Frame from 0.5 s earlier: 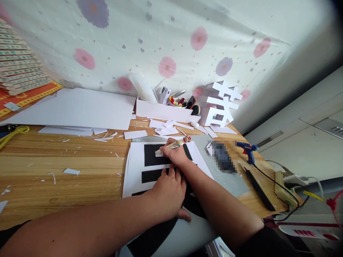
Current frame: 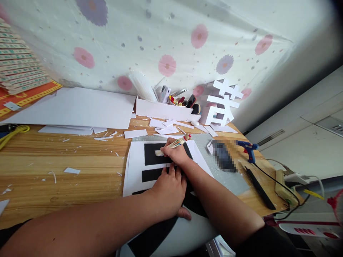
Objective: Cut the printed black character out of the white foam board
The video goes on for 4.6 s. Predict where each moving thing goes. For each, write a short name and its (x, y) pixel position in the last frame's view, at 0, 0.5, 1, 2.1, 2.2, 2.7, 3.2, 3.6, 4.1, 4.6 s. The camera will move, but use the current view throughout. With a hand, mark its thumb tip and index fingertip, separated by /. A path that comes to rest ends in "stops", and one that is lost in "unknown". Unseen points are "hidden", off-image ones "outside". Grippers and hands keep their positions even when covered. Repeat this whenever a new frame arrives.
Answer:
cream multicolor pen with red figure topper: (175, 143) (176, 143) (178, 143) (187, 145) (188, 144) (193, 143) (196, 141) stops
right hand: (161, 150)/(166, 150) (162, 149)/(167, 150) (165, 148)/(170, 148) (175, 147)/(179, 149) (176, 147)/(181, 148) (181, 145)/(187, 147) (185, 144)/(191, 145) stops

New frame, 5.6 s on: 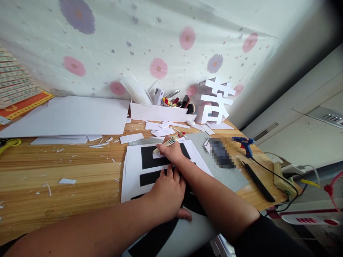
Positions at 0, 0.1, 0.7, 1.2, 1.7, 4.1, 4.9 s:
cream multicolor pen with red figure topper: (169, 143) (170, 142) (179, 139) (185, 137) (188, 136) hidden (202, 143)
right hand: (157, 145)/(163, 147) (158, 145)/(164, 147) (169, 142)/(173, 144) (177, 140)/(179, 141) (181, 139)/(184, 140) unknown

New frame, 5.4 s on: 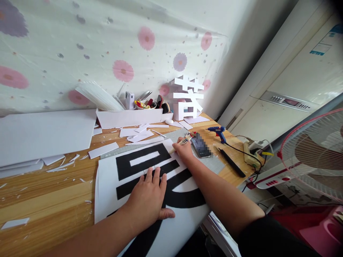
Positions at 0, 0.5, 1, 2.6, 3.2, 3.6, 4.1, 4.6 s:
cream multicolor pen with red figure topper: (183, 141) (183, 142) (183, 143) (182, 146) (186, 145) (172, 154) stops
right hand: (174, 145)/(178, 146) (175, 146)/(179, 147) (175, 146)/(179, 147) (173, 148)/(177, 151) (175, 144)/(181, 149) (160, 155)/(166, 158) (159, 158)/(166, 161) (159, 158)/(166, 161)

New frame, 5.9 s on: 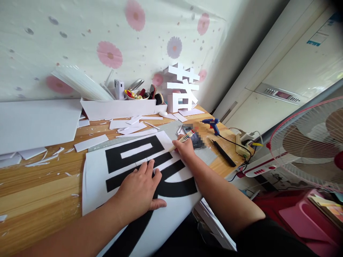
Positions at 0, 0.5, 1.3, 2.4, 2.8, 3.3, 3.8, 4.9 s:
cream multicolor pen with red figure topper: (184, 139) (185, 139) (184, 141) (175, 153) (188, 146) (189, 146) (177, 154) (190, 146)
left hand: (164, 202)/(157, 171) (163, 201)/(158, 171) (163, 202)/(158, 175) (164, 206)/(163, 181) (167, 220)/(163, 181) (166, 221)/(161, 190) stops
right hand: (172, 141)/(179, 143) (174, 141)/(179, 144) (175, 145)/(179, 146) (164, 154)/(170, 158) (176, 147)/(182, 151) (178, 146)/(184, 150) (163, 155)/(170, 158) (178, 147)/(183, 151)

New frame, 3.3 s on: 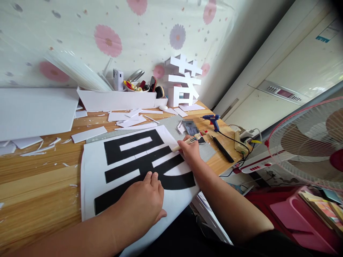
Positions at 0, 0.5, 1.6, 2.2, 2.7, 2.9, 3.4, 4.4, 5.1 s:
cream multicolor pen with red figure topper: (189, 141) (177, 148) (190, 141) (174, 154) (173, 157) (173, 157) (174, 156) (193, 147) (198, 144)
right hand: (178, 141)/(183, 145) (162, 148)/(170, 152) (178, 142)/(183, 145) (158, 155)/(165, 158) (158, 158)/(166, 161) (159, 159)/(166, 162) (160, 158)/(166, 161) (180, 148)/(186, 151) (186, 145)/(191, 148)

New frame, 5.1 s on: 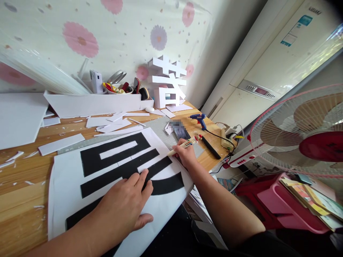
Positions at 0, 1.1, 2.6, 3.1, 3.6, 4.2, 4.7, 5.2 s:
cream multicolor pen with red figure topper: (184, 145) (186, 146) (190, 154) (194, 155) (173, 167) (184, 166) (195, 162) (200, 160)
left hand: (150, 214)/(149, 183) (150, 213)/(154, 183) (150, 222)/(156, 184) (151, 221)/(160, 188) (151, 221)/(159, 188) (151, 220)/(159, 188) (148, 218)/(158, 188) (147, 216)/(159, 187)
right hand: (173, 147)/(178, 150) (176, 150)/(181, 151) (178, 154)/(184, 158) (180, 153)/(185, 158) (156, 169)/(164, 172) (169, 168)/(177, 172) (181, 165)/(187, 168) (187, 161)/(192, 164)

